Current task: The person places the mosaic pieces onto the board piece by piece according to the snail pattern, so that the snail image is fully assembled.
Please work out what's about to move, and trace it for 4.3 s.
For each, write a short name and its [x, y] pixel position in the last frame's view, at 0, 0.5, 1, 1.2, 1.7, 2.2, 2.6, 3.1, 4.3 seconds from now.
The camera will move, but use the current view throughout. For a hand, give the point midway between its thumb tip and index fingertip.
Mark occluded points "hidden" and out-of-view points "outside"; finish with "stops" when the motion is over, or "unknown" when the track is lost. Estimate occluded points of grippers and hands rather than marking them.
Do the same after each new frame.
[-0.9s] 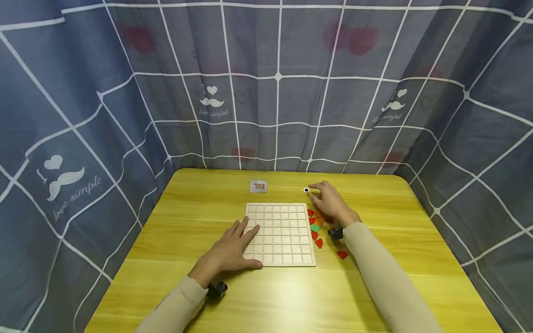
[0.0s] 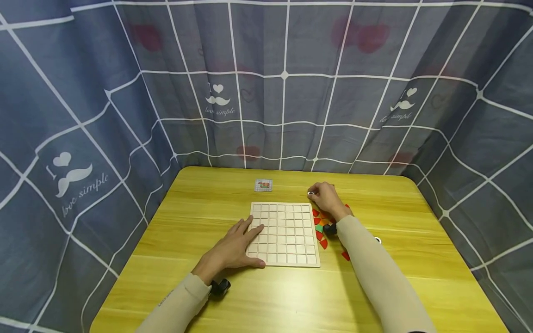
black and white eye piece: [311, 193] [295, 199] [273, 212] [269, 215] stops
right hand: [306, 194] [291, 202] [269, 215] [265, 217] [265, 216] [263, 217] [269, 216] [298, 216] [365, 233]

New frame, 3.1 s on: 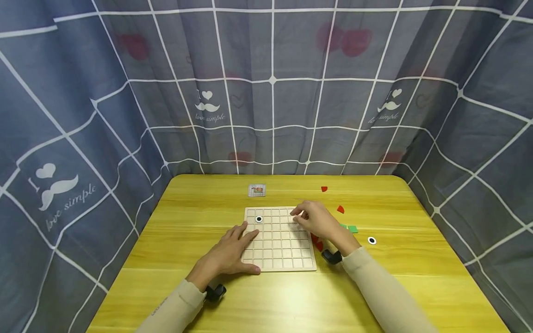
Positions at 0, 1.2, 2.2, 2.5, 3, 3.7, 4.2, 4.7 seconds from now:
black and white eye piece: [371, 240] hidden [371, 239] [365, 236] [343, 227] [295, 219] [275, 219] [270, 219]
right hand: [291, 219] [359, 234] [367, 243] [361, 240] [340, 231] [292, 224] [271, 223] [269, 220]

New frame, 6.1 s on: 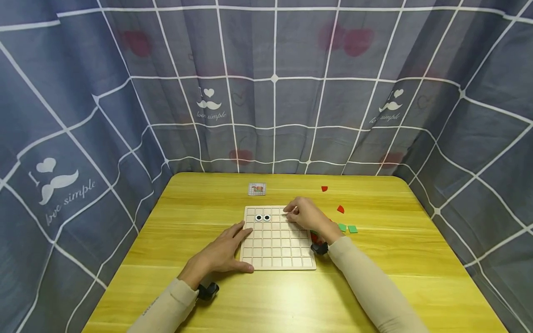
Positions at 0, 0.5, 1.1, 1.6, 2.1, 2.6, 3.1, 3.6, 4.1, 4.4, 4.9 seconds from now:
red quarter-circle piece: hidden hidden [312, 214] [314, 213] [313, 210] [304, 209] [280, 218] [261, 225] stops
right hand: [284, 216] [302, 214] [309, 215] [310, 216] [311, 214] [302, 214] [279, 219] [260, 224] [257, 226] [257, 228] [282, 224]

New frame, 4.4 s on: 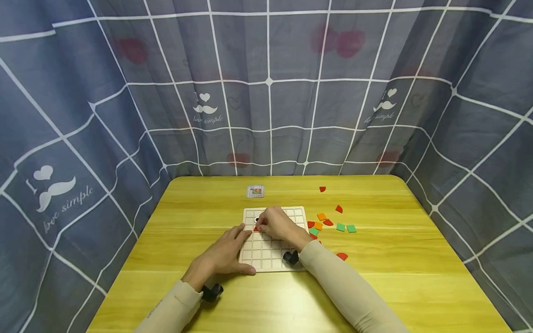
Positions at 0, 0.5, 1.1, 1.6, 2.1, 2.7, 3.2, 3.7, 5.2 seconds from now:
red quarter-circle piece: [311, 225] [311, 224] [310, 224] [311, 223] [311, 224] [311, 219] [294, 217] [271, 223] [264, 227]
right hand: [255, 230] [280, 225] [307, 226] [307, 226] [308, 227] [306, 219] [290, 218] [268, 223] [264, 228]

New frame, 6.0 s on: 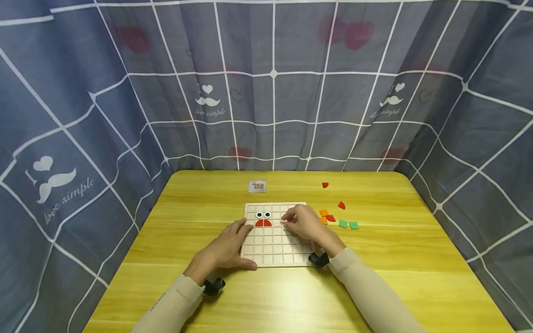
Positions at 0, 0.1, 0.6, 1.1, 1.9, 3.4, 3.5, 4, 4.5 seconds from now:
green square piece: [317, 228] [317, 228] [317, 228] [317, 228] [318, 226] [269, 232] stops
right hand: [282, 225] [287, 225] [314, 225] [317, 230] [316, 228] [268, 235] stops

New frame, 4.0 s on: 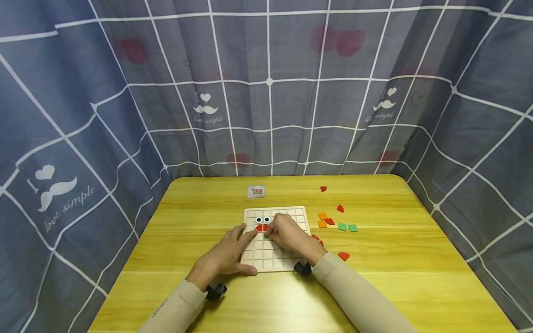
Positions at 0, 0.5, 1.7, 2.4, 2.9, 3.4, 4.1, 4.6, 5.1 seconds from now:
red quarter-circle piece: [330, 221] [330, 221] [330, 221] [330, 221] [329, 221] [329, 220] [328, 221] [320, 224] [294, 232]
right hand: [266, 238] [267, 239] [306, 229] [333, 226] [329, 222] [325, 221] [325, 222] [317, 227] [291, 236]

